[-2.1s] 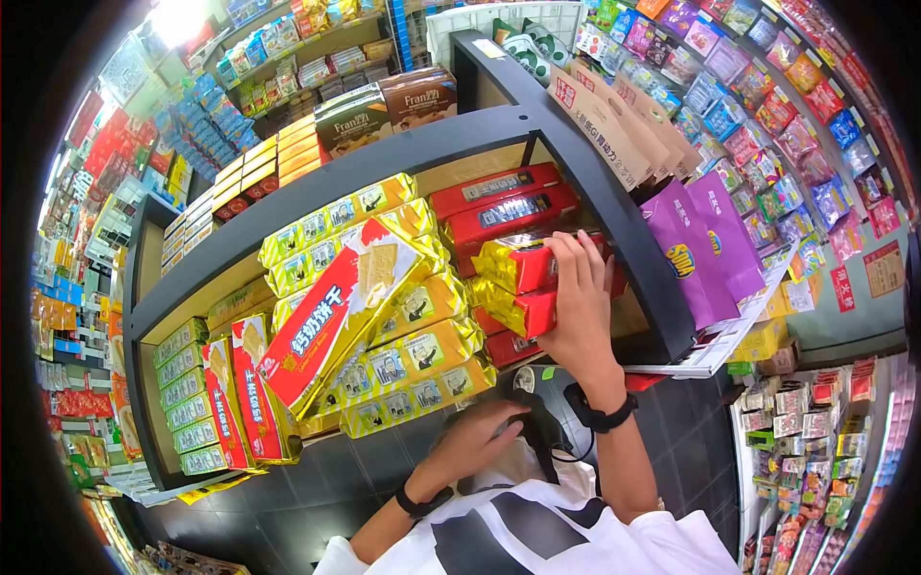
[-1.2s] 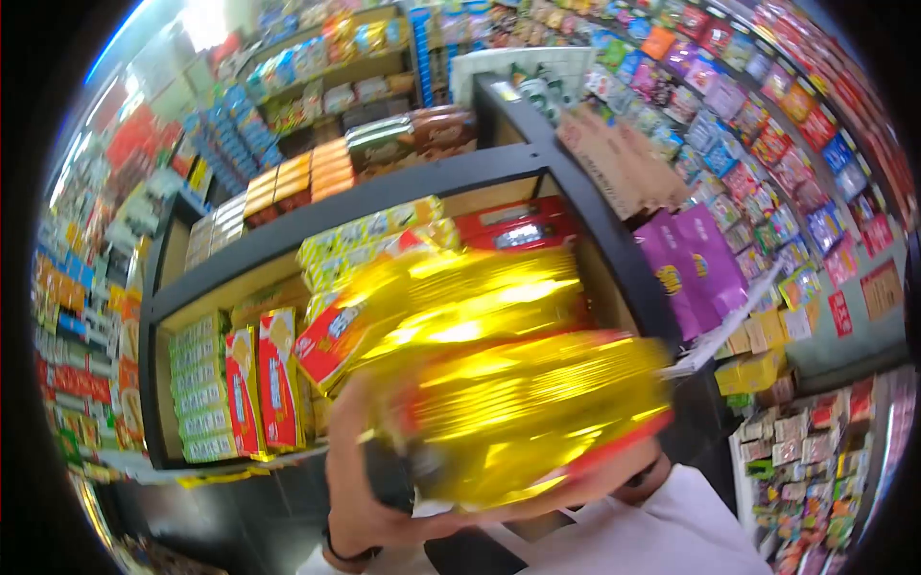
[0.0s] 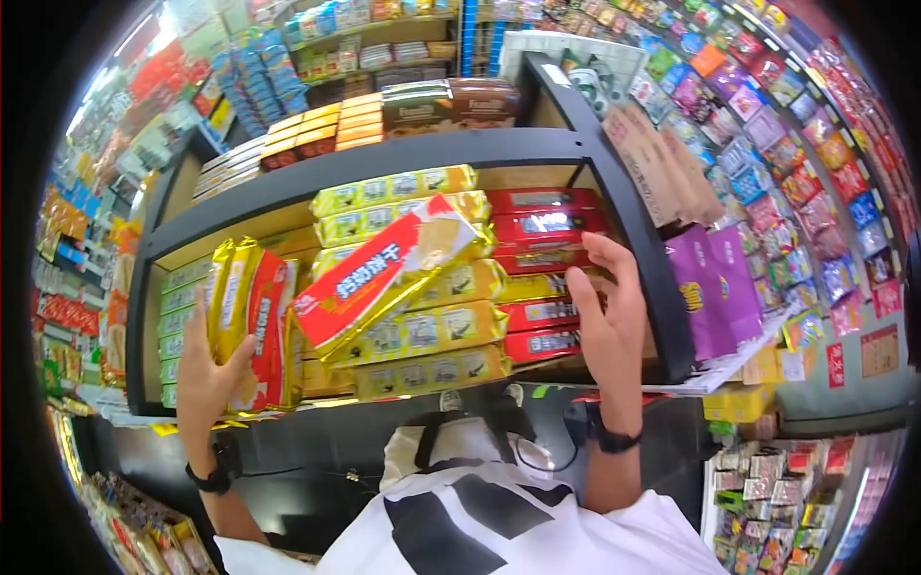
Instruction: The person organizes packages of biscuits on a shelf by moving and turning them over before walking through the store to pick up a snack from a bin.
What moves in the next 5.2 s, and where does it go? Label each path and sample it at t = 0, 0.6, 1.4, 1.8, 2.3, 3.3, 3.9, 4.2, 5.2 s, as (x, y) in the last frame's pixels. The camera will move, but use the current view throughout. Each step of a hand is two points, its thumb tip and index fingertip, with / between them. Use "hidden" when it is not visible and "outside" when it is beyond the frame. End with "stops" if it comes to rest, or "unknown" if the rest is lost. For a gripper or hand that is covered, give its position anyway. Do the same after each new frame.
pair of red and gold biscuit packs: (544, 213) (544, 216) (561, 273) (603, 304) (340, 488) (158, 293) (178, 319) stops
left hand: (248, 343)/(200, 285) (244, 343)/(201, 289) (397, 394)/(390, 341) (432, 398)/(428, 345) (490, 453)/(427, 320) (171, 333)/(127, 306) (152, 330)/(120, 314) (458, 483)/(476, 450) (531, 424)/(535, 378)
right hand: (574, 275)/(588, 240) (532, 253)/(524, 192) (570, 302)/(556, 244) (569, 363)/(628, 269) (388, 542)/(371, 349) unknown

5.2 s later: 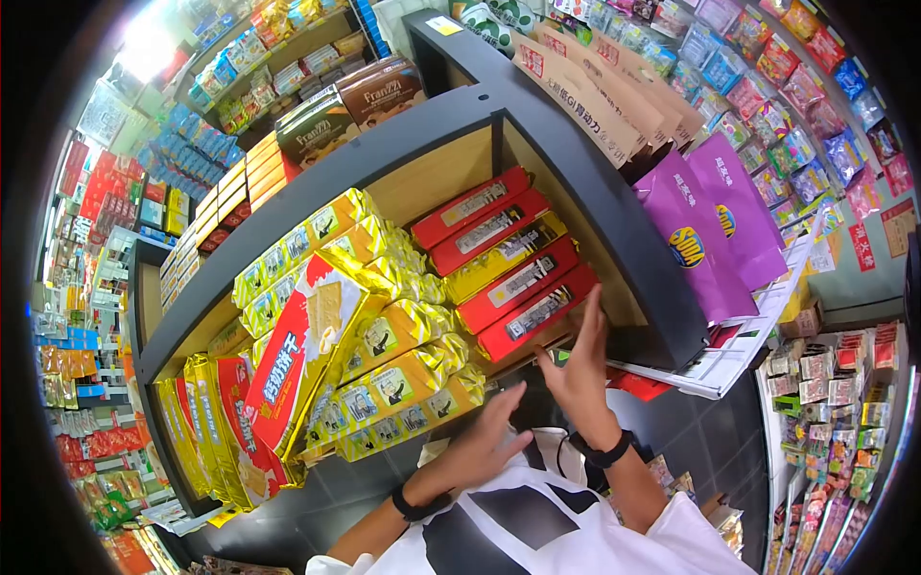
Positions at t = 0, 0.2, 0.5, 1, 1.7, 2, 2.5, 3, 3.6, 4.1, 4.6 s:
red and gold biscuit pack: (505, 257) (505, 257) (505, 257) (505, 257) (505, 244) (498, 246) (480, 235) (583, 292) (477, 393) (473, 400) (434, 404)
left hand: (530, 437)/(523, 386) (541, 409)/(512, 356) (545, 394)/(512, 348) (553, 399)/(524, 345) (544, 370)/(530, 321) (545, 372)/(532, 319) (543, 368)/(531, 324) (566, 406)/(561, 349) (476, 544)/(469, 386) (486, 544)/(447, 396) (470, 500)/(472, 442)
right hand: (541, 351)/(588, 286) (522, 349)/(505, 303) (527, 344)/(502, 293) (537, 317)/(537, 266) (519, 237)/(558, 204) (505, 247)/(547, 204) (461, 253)/(530, 184) (714, 309)/(759, 205) (408, 422)/(419, 302) (404, 422)/(410, 298) (456, 520)/(424, 420)

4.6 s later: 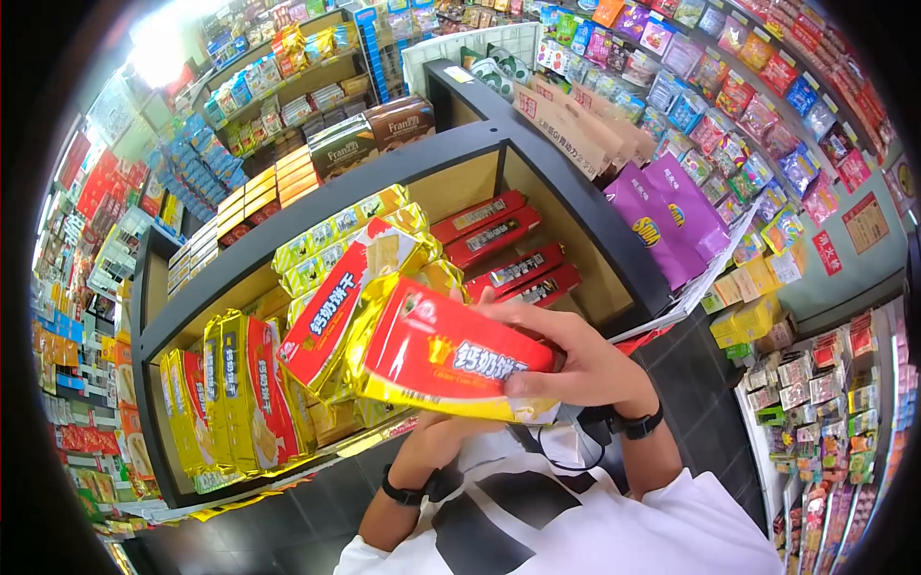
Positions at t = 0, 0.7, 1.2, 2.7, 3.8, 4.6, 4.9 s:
red and gold biscuit pack: (458, 352) (489, 228) (491, 233) (504, 256) (518, 247) (496, 255) (496, 255)
left hand: (497, 424)/(498, 365) (537, 415)/(551, 380) (530, 408)/(544, 378) (532, 410)/(546, 381) (537, 352)/(523, 325) stops
right hand: (501, 397)/(474, 313) (512, 255)/(527, 216) (521, 242)/(512, 213) (531, 259)/(507, 236) (468, 289)/(462, 253) (532, 257)/(551, 235) (528, 227)/(548, 210)

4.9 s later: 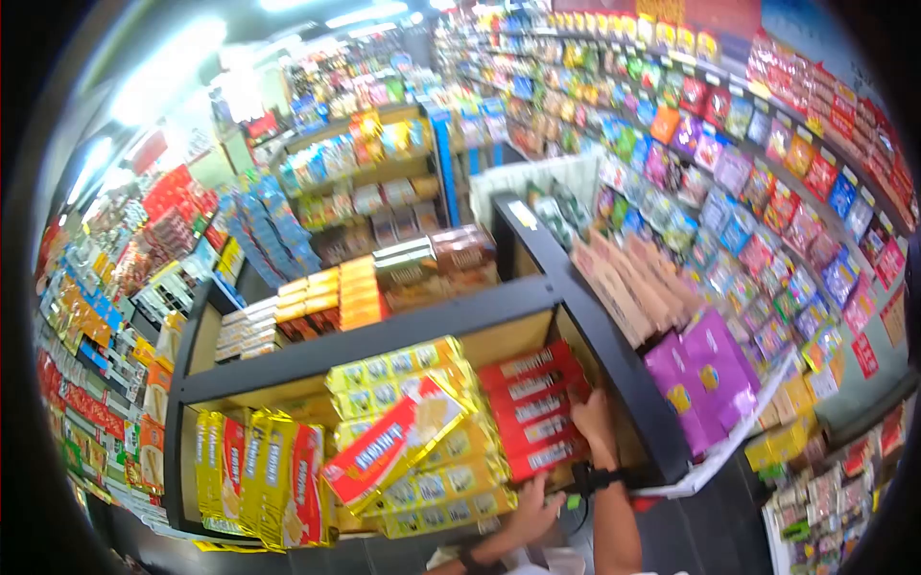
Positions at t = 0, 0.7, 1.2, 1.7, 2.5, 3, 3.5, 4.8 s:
pair of red and gold biscuit packs: (283, 480) (283, 480) (283, 480) (282, 472) (489, 488) (594, 401) (543, 377) (529, 366)
left hand: (563, 493)/(545, 472) (579, 507)/(570, 485) (322, 564)/(300, 544) (286, 515)/(231, 486) outside/(378, 514) outside/(565, 546) (526, 566)/(536, 544) (414, 499)/(381, 459)
right hand: (569, 384)/(592, 366) (557, 365)/(566, 353) (549, 348)/(556, 344) (531, 409)/(540, 382) outside/(477, 521) (552, 469)/(591, 401) (539, 402)/(544, 351) (512, 419)/(494, 383)

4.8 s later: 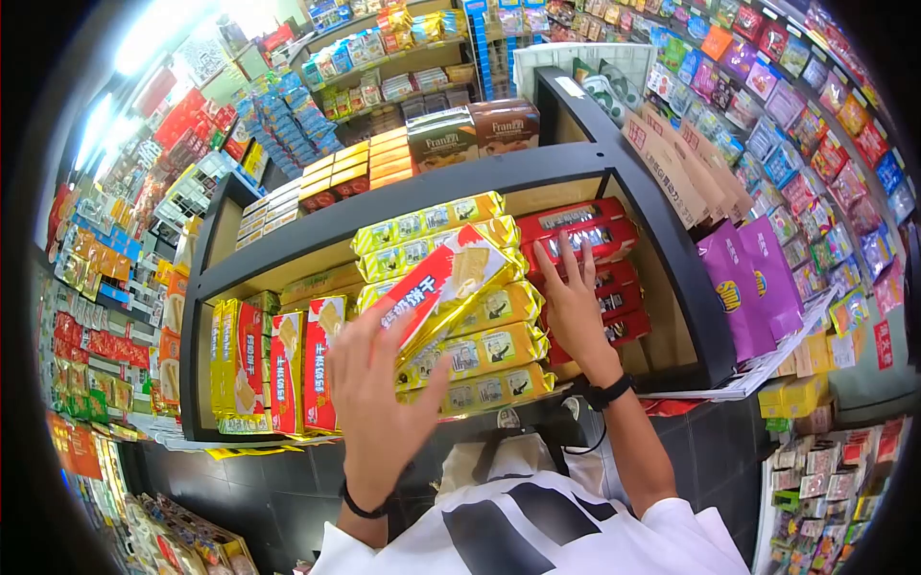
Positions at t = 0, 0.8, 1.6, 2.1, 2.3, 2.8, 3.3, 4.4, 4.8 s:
red and gold biscuit pack: (429, 295) (591, 356) (599, 300) (590, 285) (592, 283) (591, 271) stops
red and gold biscuit pack: (325, 362) (325, 362) (325, 362) (325, 362) (325, 362) (325, 362) (325, 362) (337, 357) (316, 330)
left hand: (445, 367)/(409, 312) (572, 410)/(609, 379) (560, 486)/(582, 459) (547, 470)/(567, 443) (547, 469)/(566, 443) (552, 473)/(569, 450) (542, 471)/(556, 448) (355, 393)/(310, 367) (340, 391)/(271, 351)
right hand: (554, 290)/(539, 246) (657, 345)/(625, 323) (666, 302)/(648, 283) (617, 288)/(619, 281) (588, 289)/(599, 284) (591, 266)/(586, 275) (587, 275)/(607, 271) (608, 333)/(597, 324) (559, 381)/(551, 351)

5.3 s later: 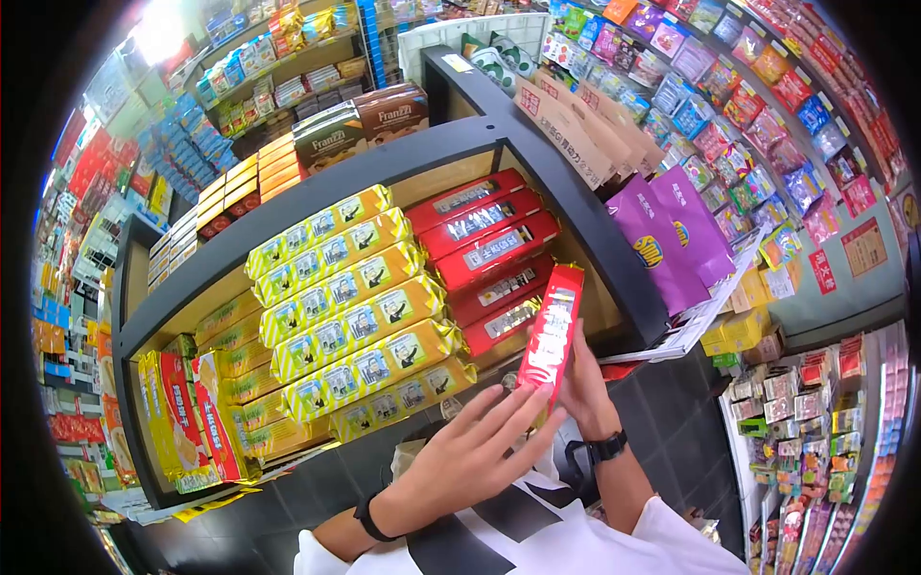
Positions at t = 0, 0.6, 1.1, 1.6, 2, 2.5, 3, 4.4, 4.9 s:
red and gold biscuit pack: (548, 342) (510, 275) stops
red and gold biscuit pack: (219, 417) (219, 417) (219, 417) (217, 409) (262, 420) (538, 352) (527, 304) stops
red and gold biscuit pack: hidden hidden hidden hidden hidden hidden hidden (164, 398) (500, 447)
left hand: (530, 450)/(557, 417) (474, 465)/(487, 433) (244, 436)/(226, 424) (245, 428)/(205, 426) (283, 473)/(193, 480) (507, 458)/(520, 430) (479, 467)/(496, 440) (175, 427)/(145, 430) (463, 504)/(435, 457)
right hand: (579, 322)/(541, 316) (532, 284)/(539, 271) (471, 321)/(542, 259) (506, 328)/(548, 277) (477, 427)/(462, 354) (575, 337)/(537, 327) (552, 313)/(560, 302) (543, 339)/(541, 328) (552, 459)/(511, 373)

